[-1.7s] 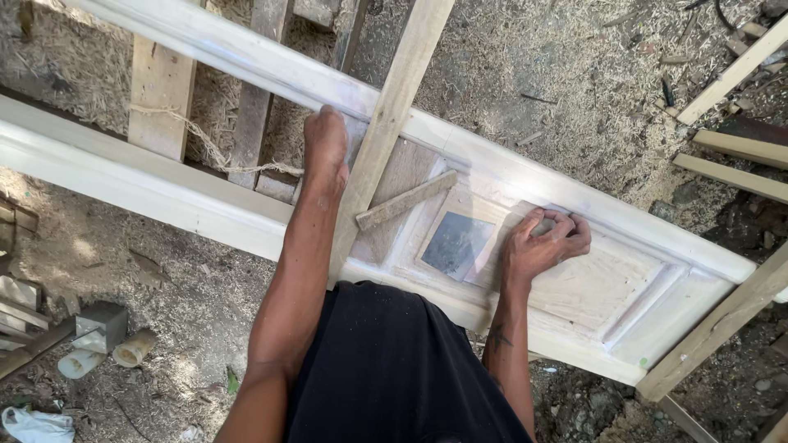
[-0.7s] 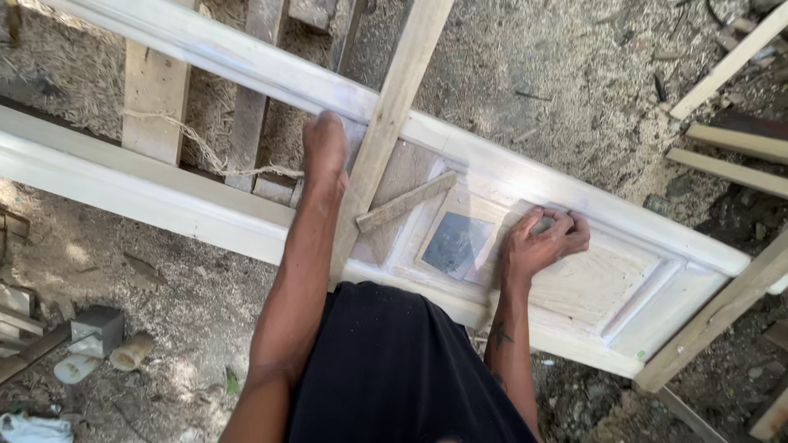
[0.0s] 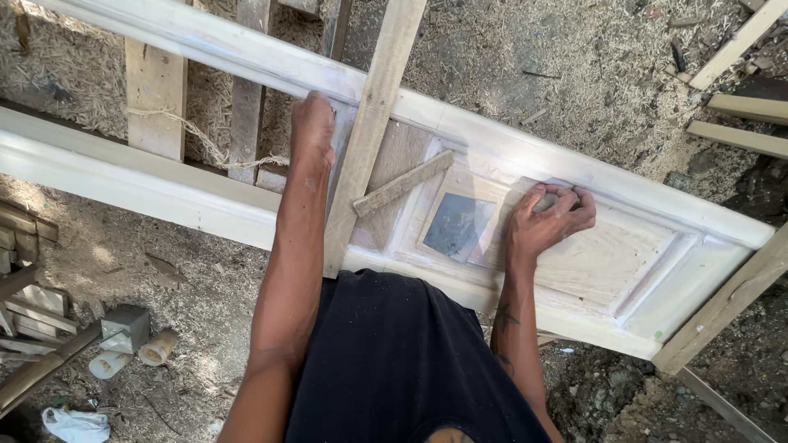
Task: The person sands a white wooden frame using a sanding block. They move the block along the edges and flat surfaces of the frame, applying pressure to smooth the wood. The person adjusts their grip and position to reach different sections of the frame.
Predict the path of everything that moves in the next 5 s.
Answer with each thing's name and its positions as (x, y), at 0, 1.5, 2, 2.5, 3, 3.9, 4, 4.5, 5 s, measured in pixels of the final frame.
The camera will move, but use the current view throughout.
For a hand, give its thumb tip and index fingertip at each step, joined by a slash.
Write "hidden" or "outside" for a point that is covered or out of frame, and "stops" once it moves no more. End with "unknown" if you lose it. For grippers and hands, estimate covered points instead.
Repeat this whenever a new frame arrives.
small red sandpaper block: hidden (290, 109) (401, 207) (439, 194) (421, 185) (402, 192) (397, 201) (302, 160) (315, 101)
left hand: (322, 95)/(334, 102) (284, 134)/(289, 108) (374, 200)/(382, 202) (340, 94)/(335, 62) (356, 128)/(351, 85) (345, 143)/(343, 99) (340, 165)/(338, 135) (305, 139)/(314, 145) (316, 96)/(319, 104)
right hand: (539, 188)/(547, 195) (546, 177)/(553, 179) (415, 210)/(408, 201) (451, 207)/(447, 213) (433, 200)/(433, 209) (416, 202)/(415, 205) (410, 210)/(414, 205) (291, 185)/(306, 162) (302, 134)/(317, 97)

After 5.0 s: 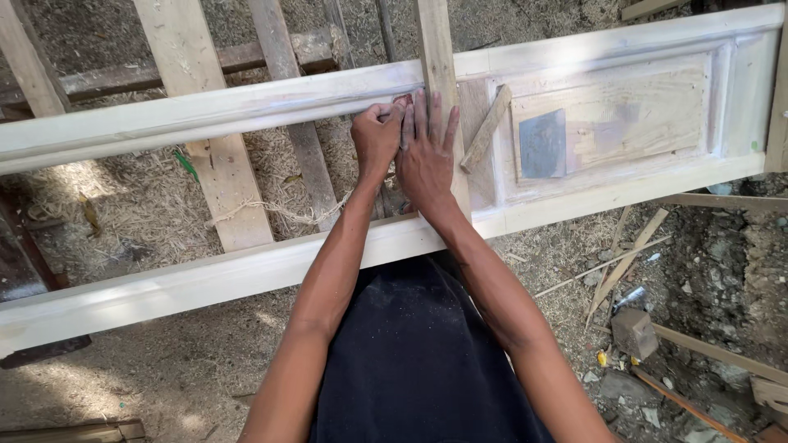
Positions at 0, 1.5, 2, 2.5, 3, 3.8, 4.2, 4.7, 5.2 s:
right hand: (401, 142)/(410, 100) (394, 132)/(405, 93) (392, 135)/(410, 100) (395, 138)/(403, 105) (400, 127)/(408, 97) (404, 124)/(414, 112) stops

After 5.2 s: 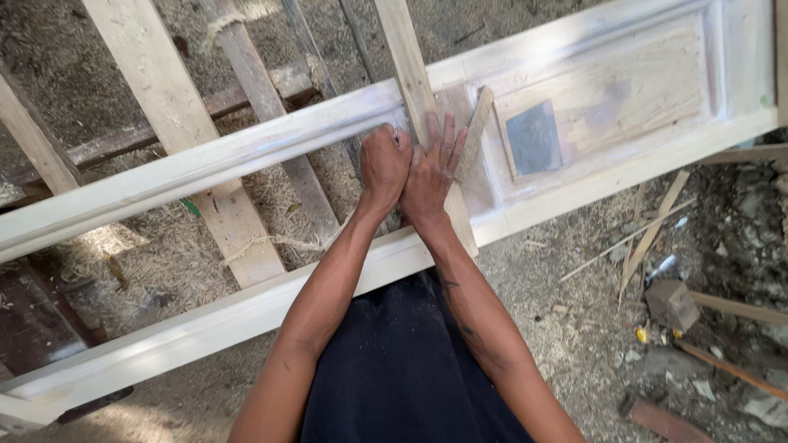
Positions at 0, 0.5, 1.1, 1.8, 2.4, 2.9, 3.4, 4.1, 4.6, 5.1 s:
left hand: (403, 128)/(398, 138) (405, 122)/(399, 138) (404, 127)/(398, 141) (401, 127)/(395, 141) (392, 123)/(390, 133) (387, 124)/(392, 148) (388, 122)/(390, 143) (397, 124)/(395, 145) stops
right hand: (405, 150)/(411, 138) (404, 138)/(409, 129) (397, 149)/(408, 127) (401, 150)/(409, 128) (401, 151)/(399, 117) (396, 162)/(400, 122) (392, 152)/(397, 116) (400, 154)/(403, 119) (405, 156)/(407, 124) (407, 147)/(400, 119)

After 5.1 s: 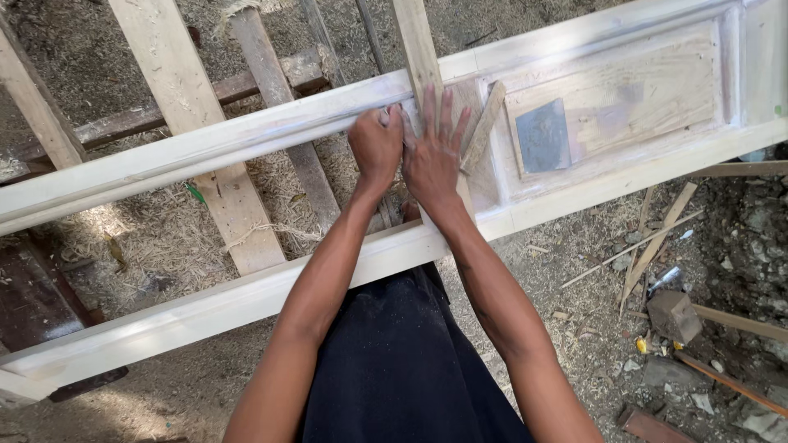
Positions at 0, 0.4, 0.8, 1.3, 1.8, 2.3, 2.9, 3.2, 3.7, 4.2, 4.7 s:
small red sandpaper block: (395, 113) (397, 116) (398, 118) (400, 121) (397, 119) (392, 118) (399, 156) (410, 146) (386, 120) hidden hidden
left hand: (398, 112)/(396, 133) (398, 105)/(393, 126) (401, 100)/(396, 121) (402, 112)/(394, 135) (397, 113)/(392, 137) (391, 116)/(386, 139) (397, 152)/(398, 171) (399, 129)/(400, 134) (396, 120)/(394, 123) (405, 112)/(402, 120) (397, 120)/(397, 137)
right hand: (408, 134)/(401, 106) (402, 136)/(405, 102) (406, 134)/(405, 100) (408, 142)/(403, 109) (404, 138)/(403, 106) (400, 149)/(399, 115) (402, 183)/(402, 145) (416, 180)/(430, 147) (610, 144)/(642, 153) (600, 116)/(638, 134) (592, 168)/(637, 160)

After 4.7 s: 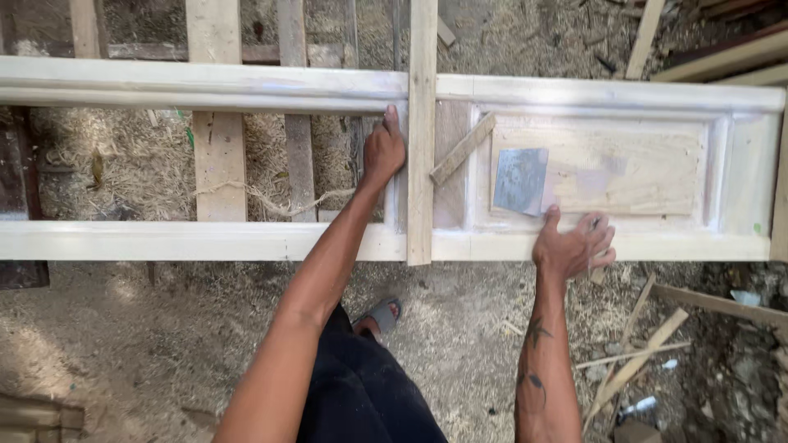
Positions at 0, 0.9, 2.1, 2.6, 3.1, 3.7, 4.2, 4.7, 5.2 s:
left hand: (392, 111)/(391, 132) (397, 104)/(395, 116) (400, 86)/(399, 109) (391, 98)/(393, 117) (393, 105)/(391, 118) (398, 103)/(388, 122) (401, 96)/(397, 114) (396, 99)/(397, 112) (404, 113)/(401, 122)

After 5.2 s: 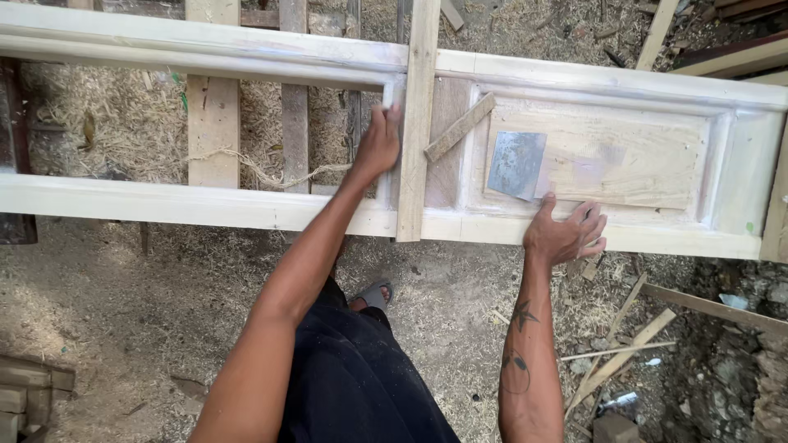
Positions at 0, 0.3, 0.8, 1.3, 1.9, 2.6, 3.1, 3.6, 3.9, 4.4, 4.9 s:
left hand: (390, 105)/(388, 115) (388, 148)/(379, 156) (385, 159)/(369, 169) (386, 159)/(375, 171) (384, 163)/(380, 178) (379, 129)/(377, 145) (376, 152)/(373, 167) (370, 149)/(367, 183) (370, 149)/(368, 183) (370, 135)/(372, 168) (373, 138)/(372, 172)

